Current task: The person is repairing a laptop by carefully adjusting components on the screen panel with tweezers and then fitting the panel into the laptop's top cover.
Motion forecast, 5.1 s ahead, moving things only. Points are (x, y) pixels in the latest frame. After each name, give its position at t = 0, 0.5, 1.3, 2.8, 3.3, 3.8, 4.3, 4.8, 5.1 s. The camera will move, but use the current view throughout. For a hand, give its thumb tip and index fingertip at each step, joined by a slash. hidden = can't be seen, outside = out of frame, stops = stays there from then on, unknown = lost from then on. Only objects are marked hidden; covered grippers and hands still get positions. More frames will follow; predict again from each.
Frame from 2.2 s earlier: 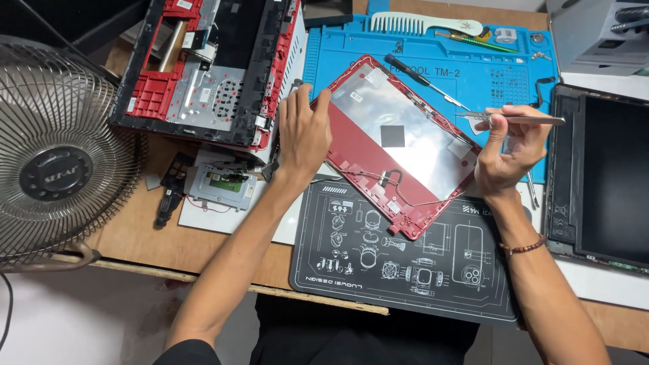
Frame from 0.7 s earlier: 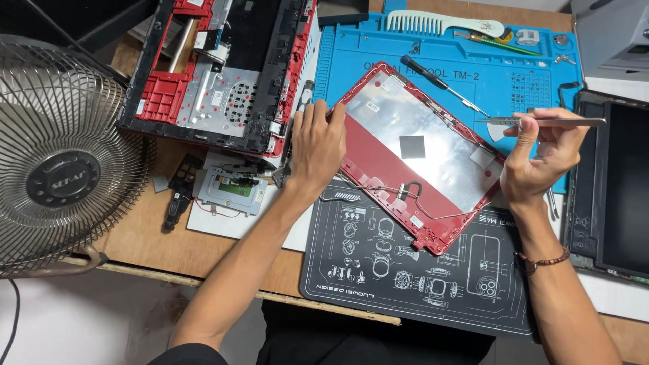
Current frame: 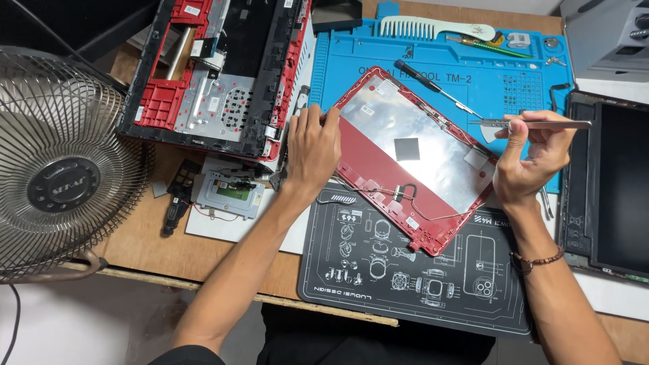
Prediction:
metal tweezers: (532, 124) (530, 125) (529, 126) (527, 125) (528, 126) (527, 124) (527, 125) (517, 123) (531, 125)
left hand: (330, 123)/(333, 116) (330, 123)/(333, 114) (329, 122)/(332, 113) (322, 151)/(323, 134) (321, 159)/(312, 156) (316, 161)/(309, 158) (312, 155)/(310, 159) (319, 154)/(316, 147) (318, 153)/(317, 148)
right hand: (520, 118)/(528, 116) (517, 119)/(526, 117) (516, 119)/(525, 119) (513, 120)/(523, 118) (513, 120)/(524, 118) (512, 120)/(525, 117) (511, 120)/(524, 118) (506, 117)/(515, 115) (523, 127)/(515, 127)

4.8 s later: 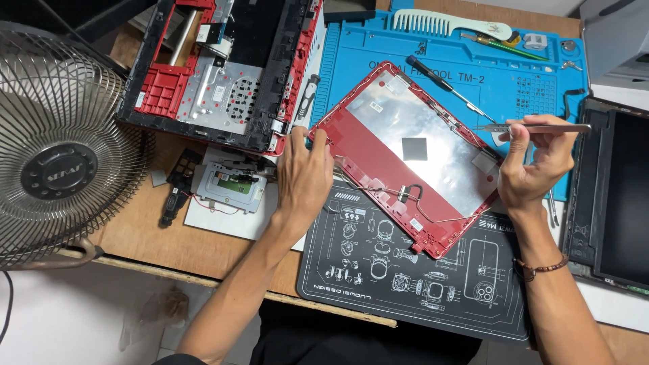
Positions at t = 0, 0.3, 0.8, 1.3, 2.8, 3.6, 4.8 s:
red laptop top cover with silver foil lining: (413, 158) (413, 158) (414, 158) (411, 182) (418, 199) stops
metal tweezers: (532, 128) (546, 130) (479, 122) (475, 124) (453, 142) (457, 147) (471, 148)
left hand: (324, 150)/(322, 142) (324, 148)/(323, 144) (325, 148)/(325, 141) (329, 144)/(329, 136) (347, 137)/(347, 141) (335, 134)/(338, 140) (350, 140)/(357, 138)
right hand: (521, 121)/(530, 119) (539, 132)/(529, 131) (479, 130)/(491, 149) (473, 135)/(487, 150) (458, 144)/(449, 131) (451, 150)/(449, 140) (467, 143)/(459, 139)

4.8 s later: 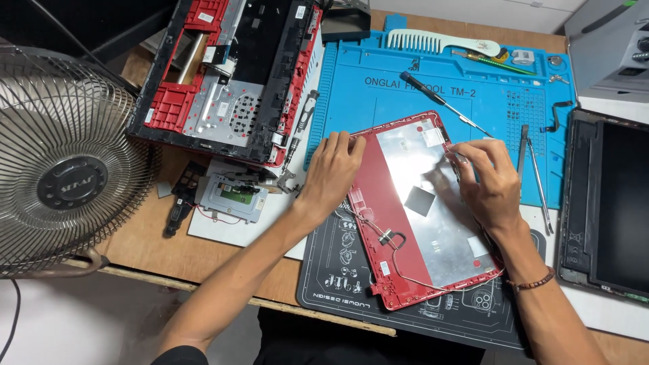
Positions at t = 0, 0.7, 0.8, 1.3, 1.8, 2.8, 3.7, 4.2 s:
left hand: (347, 152)/(354, 151) (354, 148)/(348, 146) (355, 150)/(345, 147) (344, 154)/(340, 148) (334, 152)/(337, 145) (336, 145)/(340, 143) (332, 147)/(345, 136) (337, 145)/(346, 134)
right hand: (458, 154)/(450, 150) (462, 151)/(459, 147) (461, 152)/(460, 147) (459, 152)/(457, 148) (458, 152)/(461, 146) stops

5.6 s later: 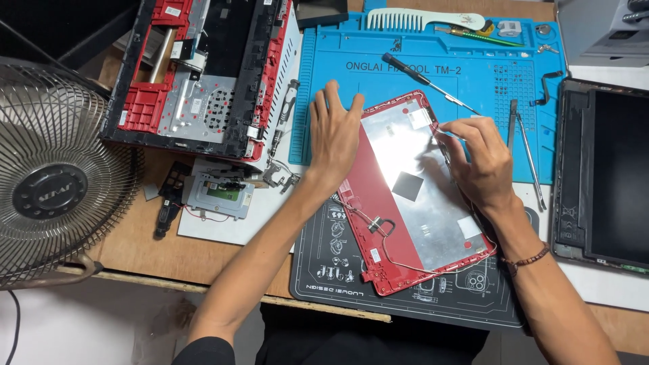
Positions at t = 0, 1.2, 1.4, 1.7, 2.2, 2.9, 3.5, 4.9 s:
metal tweezers: (452, 137) (448, 145) (449, 145) (451, 142) (451, 141) (440, 130) (430, 128) (444, 126)
left hand: (351, 113)/(353, 107) (366, 112)/(368, 118) (369, 113)/(373, 117) (380, 105)/(387, 108) (387, 108)/(393, 103) (381, 112)/(385, 108) (392, 108)/(389, 108) (403, 108)/(396, 106)
right hand: (442, 132)/(444, 128) (436, 136)/(432, 137) (435, 134)/(432, 134) (438, 133)/(434, 133) (438, 132)/(435, 132) (433, 130)/(431, 128) (418, 130)/(419, 132) (437, 121)/(435, 128)

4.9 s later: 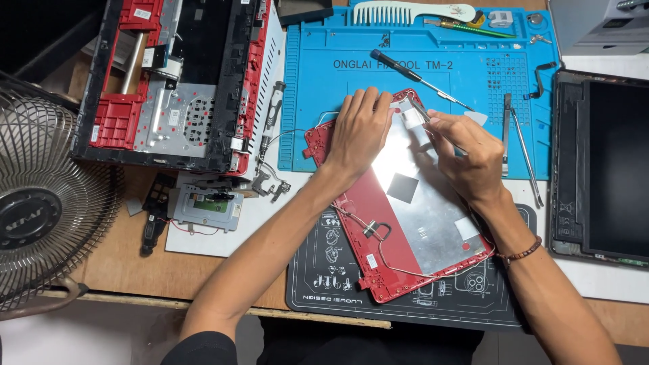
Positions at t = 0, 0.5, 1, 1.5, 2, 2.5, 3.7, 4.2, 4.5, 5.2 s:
metal tweezers: (436, 127) (434, 128) (439, 123) (442, 123) (443, 116) (451, 122) (465, 116) (488, 105) (481, 109) (496, 102)
left hand: (392, 108)/(385, 106) (379, 105)/(379, 105) (376, 105)/(379, 108) (379, 104)/(381, 109) (386, 104)/(384, 106) (387, 106)/(385, 107) (388, 105)/(387, 104) (388, 107)/(386, 105) (395, 109)/(397, 90) (392, 110)/(399, 92)
right hand: (428, 121)/(426, 129) (427, 126)/(428, 128) (430, 121)/(432, 122) (431, 119)/(432, 120) (438, 115)/(436, 118) (439, 117)/(448, 121) (455, 113)/(461, 109) (481, 100)/(489, 102) (474, 103)/(480, 102) (492, 99)/(488, 100)

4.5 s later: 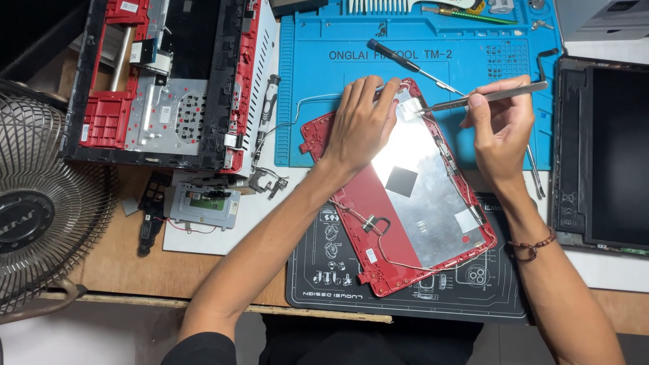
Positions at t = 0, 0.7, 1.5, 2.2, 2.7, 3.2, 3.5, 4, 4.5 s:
metal tweezers: (483, 98) (498, 91) (502, 88) (521, 84) (503, 96) (482, 94) (465, 91) (467, 113) (459, 134)
left hand: (394, 101)/(396, 81) (391, 102)/(398, 83) (391, 103)/(400, 84) (388, 103)/(396, 77) (384, 104)/(390, 74) (382, 104)/(384, 75) (381, 102)/(381, 74) (375, 104)/(374, 90) (332, 116)/(328, 104)
right hand: (476, 93)/(482, 92) (494, 88)/(490, 89) (502, 80)/(499, 84) (535, 75)/(520, 81) (513, 84)/(487, 76) (487, 92)/(468, 75) (465, 97)/(458, 77) (462, 121)/(467, 109) (457, 141)/(457, 125)

